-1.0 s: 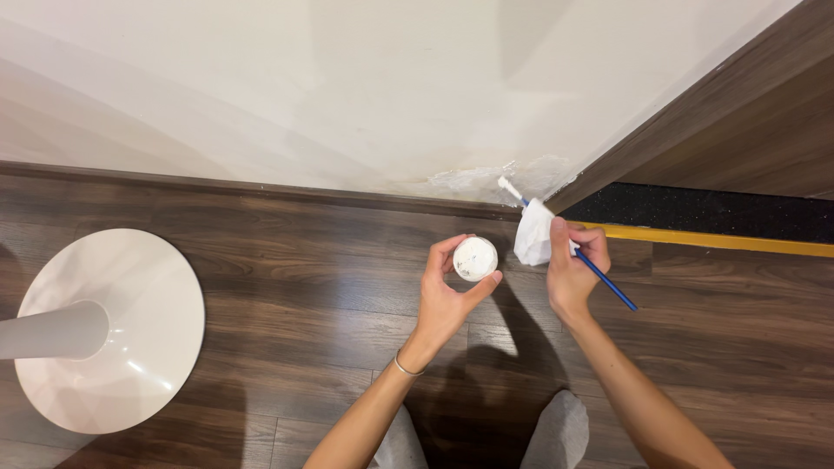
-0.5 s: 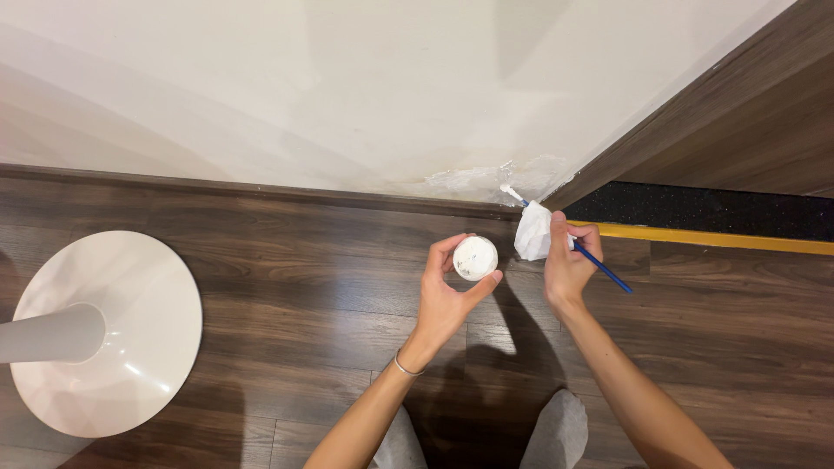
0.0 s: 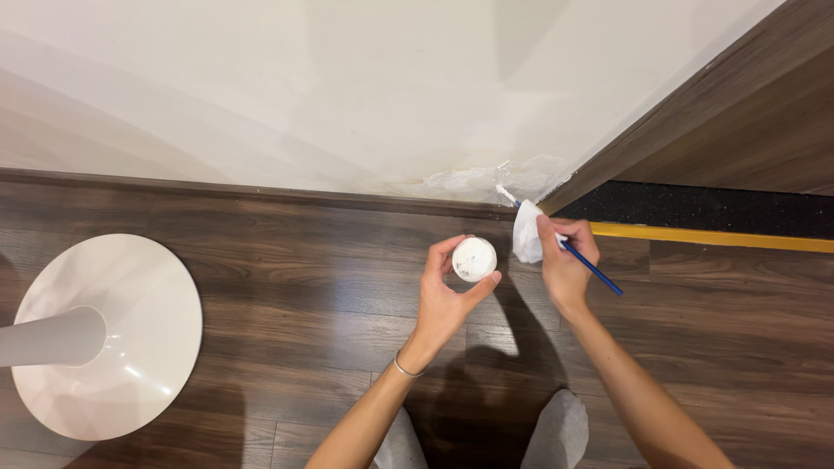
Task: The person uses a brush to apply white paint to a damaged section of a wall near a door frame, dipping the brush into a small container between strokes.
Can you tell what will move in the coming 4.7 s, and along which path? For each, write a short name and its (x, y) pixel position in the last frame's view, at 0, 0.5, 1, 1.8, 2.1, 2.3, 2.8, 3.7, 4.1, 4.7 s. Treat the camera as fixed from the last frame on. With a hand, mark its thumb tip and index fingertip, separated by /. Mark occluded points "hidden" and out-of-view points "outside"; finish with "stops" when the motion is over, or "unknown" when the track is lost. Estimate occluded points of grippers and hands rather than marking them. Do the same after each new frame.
crumpled white tissue: (526, 233) (524, 223) (529, 218) (539, 212) (522, 216) (545, 215) (528, 222) (533, 211) (531, 212) (539, 217)
right hand: (542, 224)/(550, 232) (523, 234)/(534, 235) (525, 231)/(532, 228) (535, 222)/(547, 221) (524, 235)/(530, 230) (548, 222)/(560, 228) (531, 237)/(538, 235) (531, 226)/(540, 221) (531, 230)/(538, 226) (535, 234)/(545, 231)

